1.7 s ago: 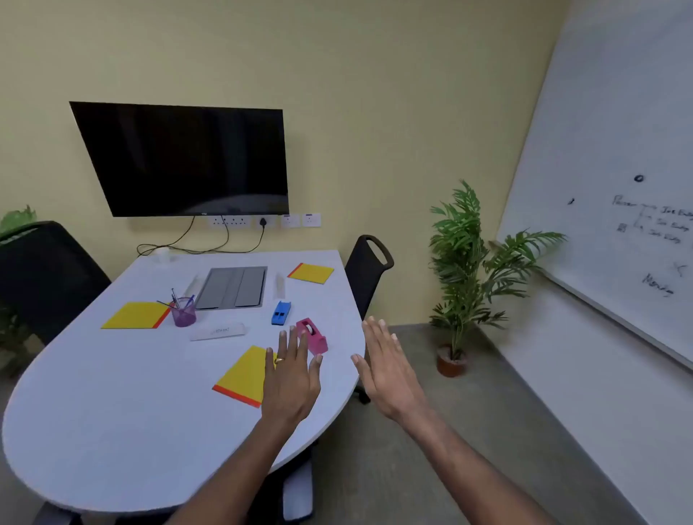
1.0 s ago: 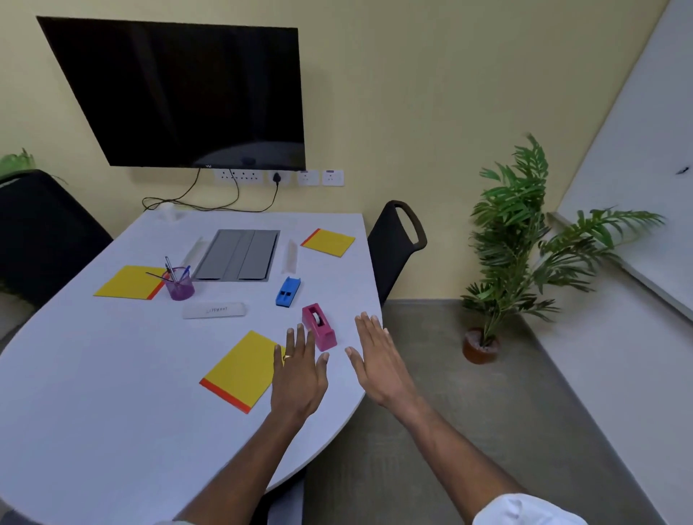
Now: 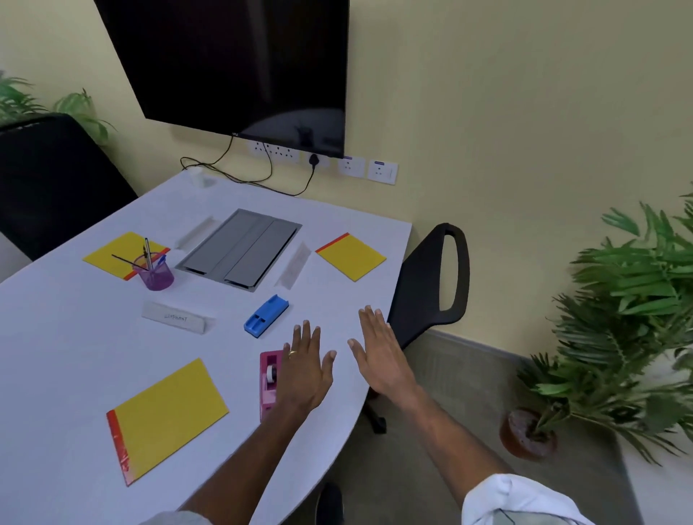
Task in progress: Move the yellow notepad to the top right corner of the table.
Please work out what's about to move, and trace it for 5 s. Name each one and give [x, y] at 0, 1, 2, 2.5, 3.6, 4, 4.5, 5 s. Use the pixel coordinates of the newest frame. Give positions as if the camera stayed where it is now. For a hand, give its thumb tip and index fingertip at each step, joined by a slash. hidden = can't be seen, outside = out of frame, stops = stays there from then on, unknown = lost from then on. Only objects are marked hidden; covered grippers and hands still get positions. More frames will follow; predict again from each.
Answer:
yellow notepad with red binding: [351, 257] [351, 257] [351, 246] [320, 208] [282, 204] [275, 201] stops
left hand: [331, 344]/[316, 322] [361, 250]/[340, 244] [346, 259]/[341, 258] [314, 216]/[308, 217] [290, 216]/[279, 211] [285, 213]/[274, 208] [282, 213]/[271, 208] [290, 212]/[275, 206]
right hand: [355, 334]/[366, 307] [368, 237]/[371, 222] [372, 243]/[370, 239] [342, 207]/[338, 203] [293, 214]/[293, 205] [287, 211]/[286, 202] [305, 215]/[304, 206] [301, 211]/[298, 198]

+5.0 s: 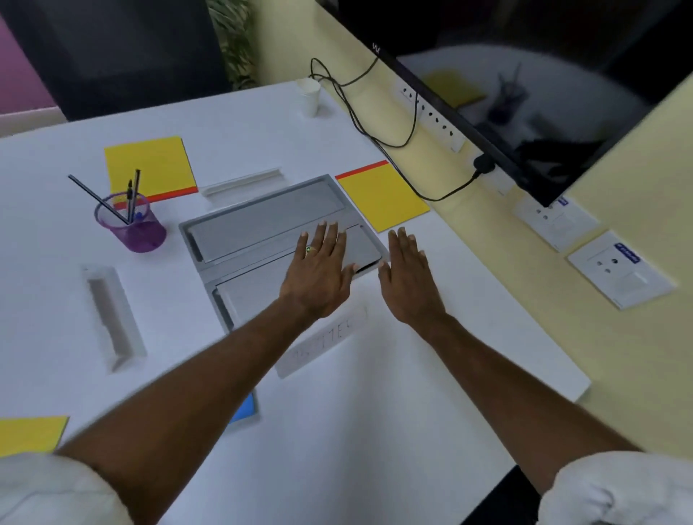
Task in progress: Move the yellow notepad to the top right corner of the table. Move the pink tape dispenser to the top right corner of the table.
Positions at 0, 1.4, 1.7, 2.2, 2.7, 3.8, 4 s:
pink tape dispenser: hidden outside outside outside [212, 503] [431, 261] [435, 247]
left hand: [352, 264]/[339, 231] outside outside outside outside [433, 291]/[425, 261] [431, 272]/[423, 240]
right hand: [383, 265]/[395, 234] outside outside outside outside/[234, 488] [442, 279]/[447, 259] [447, 264]/[451, 245]

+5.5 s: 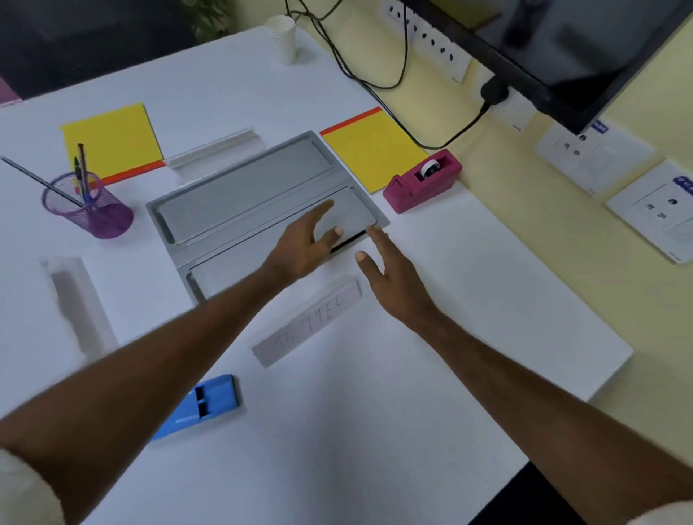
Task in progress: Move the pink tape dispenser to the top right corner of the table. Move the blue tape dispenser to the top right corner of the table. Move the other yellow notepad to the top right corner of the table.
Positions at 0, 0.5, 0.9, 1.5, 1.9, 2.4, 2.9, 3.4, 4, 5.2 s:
blue tape dispenser: [197, 405] [197, 405] [205, 394] [209, 397] [252, 384] [389, 295] [442, 207] [435, 207] [433, 205] [448, 204]
left hand: [341, 227]/[329, 202] [210, 322]/[206, 280] [145, 441]/[134, 398] [141, 463]/[123, 433] [189, 451]/[158, 414] [345, 337]/[322, 305] [430, 229]/[414, 215] [430, 224]/[416, 215] [437, 250]/[423, 222] outside
right hand: [361, 256]/[370, 231] [256, 331]/[265, 285] [191, 423]/[200, 367] [203, 444]/[219, 398] [252, 434]/[275, 376] [409, 333]/[429, 283] [469, 226]/[481, 191] [459, 223]/[461, 195] [458, 234]/[467, 202] outside/[18, 434]

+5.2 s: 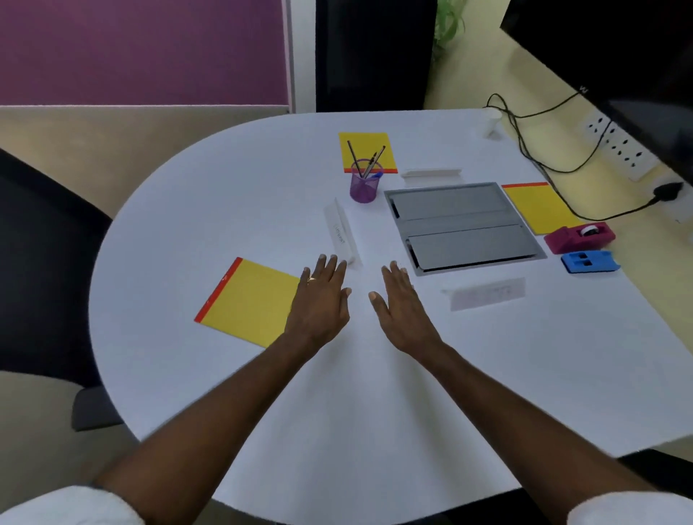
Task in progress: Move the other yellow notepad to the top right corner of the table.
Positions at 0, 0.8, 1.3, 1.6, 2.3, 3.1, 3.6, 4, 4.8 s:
yellow notepad with red binding: [251, 301] [252, 305] [264, 310] [272, 315] [342, 283] [512, 206] [539, 193] [545, 198] [549, 200]
left hand: [345, 287]/[341, 259] [263, 338]/[232, 326] [244, 332]/[227, 326] [238, 337]/[229, 323] [307, 281]/[306, 264] [486, 206]/[488, 204] [518, 206]/[522, 203] [518, 208]/[514, 210] [518, 211]/[522, 208]
right hand: [375, 293]/[388, 266] [293, 300]/[304, 271] [306, 321]/[316, 299] [312, 322]/[319, 311] [382, 307]/[386, 300] [552, 225]/[556, 211] [533, 215]/[530, 211] [535, 221]/[536, 220] [532, 218]/[535, 215]

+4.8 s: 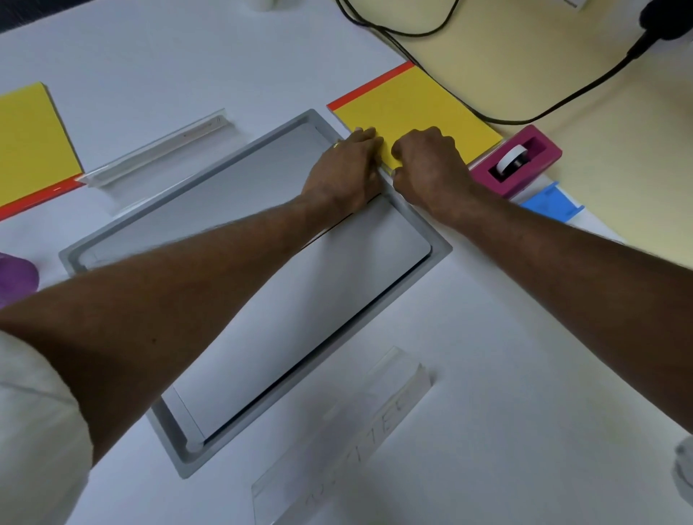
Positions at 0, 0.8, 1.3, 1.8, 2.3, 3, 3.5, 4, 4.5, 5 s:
left hand: [368, 166]/[377, 151] [316, 208]/[316, 164] outside unknown
right hand: [400, 170]/[404, 158] [365, 222]/[371, 180] outside/[9, 472] unknown

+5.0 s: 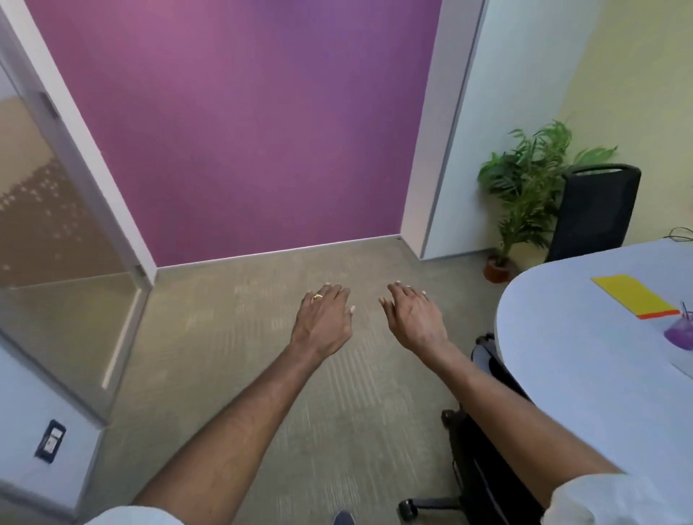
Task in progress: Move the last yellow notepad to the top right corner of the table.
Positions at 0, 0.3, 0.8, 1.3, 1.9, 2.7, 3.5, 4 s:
left hand: [350, 307]/[347, 288] [372, 251]/[371, 240] [430, 217]/[436, 210] [501, 214]/[510, 210] [560, 221]/[572, 217] [618, 241]/[637, 242] [627, 280]/[650, 283] [630, 269]/[638, 277]
right hand: [385, 300]/[393, 292] [406, 246]/[409, 248] [452, 222]/[460, 226] [518, 225]/[531, 228] [570, 237]/[592, 244] [610, 248]/[633, 260] [612, 280]/[631, 296] [626, 280]/[635, 300]

